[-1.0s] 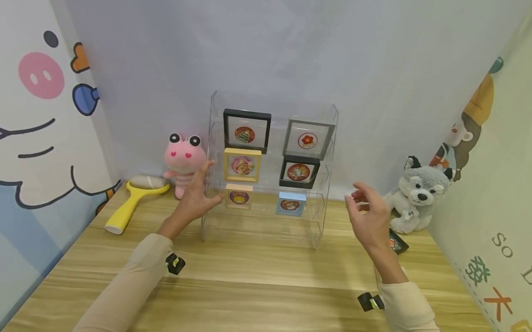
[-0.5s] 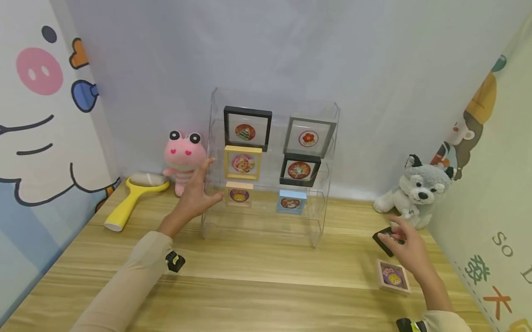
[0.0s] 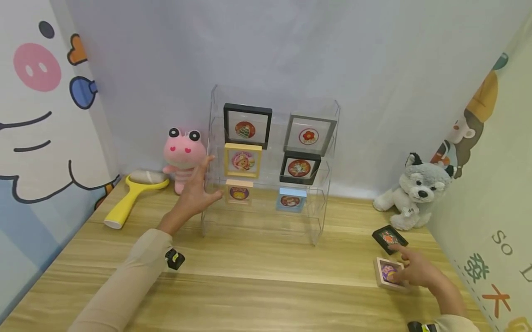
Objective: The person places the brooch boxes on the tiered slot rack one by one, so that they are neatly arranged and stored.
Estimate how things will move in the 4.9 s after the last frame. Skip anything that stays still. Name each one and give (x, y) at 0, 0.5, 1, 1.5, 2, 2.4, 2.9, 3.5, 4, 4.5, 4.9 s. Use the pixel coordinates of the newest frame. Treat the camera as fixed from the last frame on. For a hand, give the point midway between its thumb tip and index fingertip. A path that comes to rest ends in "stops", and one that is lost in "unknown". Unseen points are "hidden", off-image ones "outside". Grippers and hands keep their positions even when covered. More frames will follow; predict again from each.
peach brooch box with purple badge: (391, 274) (391, 272) (387, 263) (383, 256) (375, 251) (371, 246) (356, 239) (312, 230) (280, 222) (262, 217) (247, 218)
right hand: (378, 254) (376, 262) (373, 254) (372, 249) (368, 245) (363, 240) (350, 234) (307, 226) (277, 217) (259, 213) (245, 215)

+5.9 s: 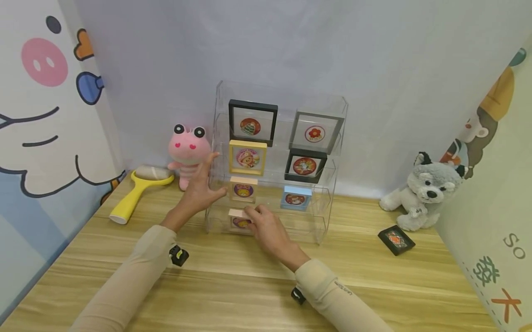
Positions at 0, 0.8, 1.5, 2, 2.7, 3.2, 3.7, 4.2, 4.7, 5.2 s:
black brooch box with orange badge: (396, 240) (396, 240) (396, 240) (396, 240) (395, 240) (393, 238) (391, 234) (392, 232) (388, 222) (373, 205)
right hand: (244, 215) (254, 214) (323, 194) (374, 203) (390, 227) (386, 229) (384, 228) (384, 227) (382, 219) (369, 203)

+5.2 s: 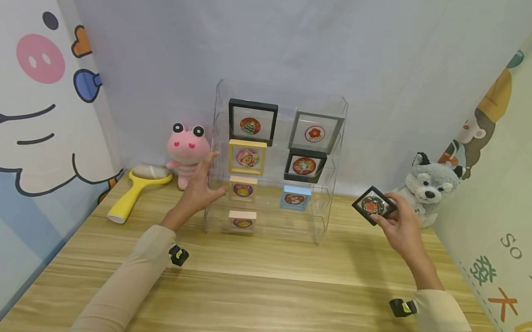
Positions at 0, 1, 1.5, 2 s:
black brooch box with orange badge: (374, 206) (301, 217) (291, 225) hidden
right hand: (368, 203) (300, 213) (290, 218) unknown

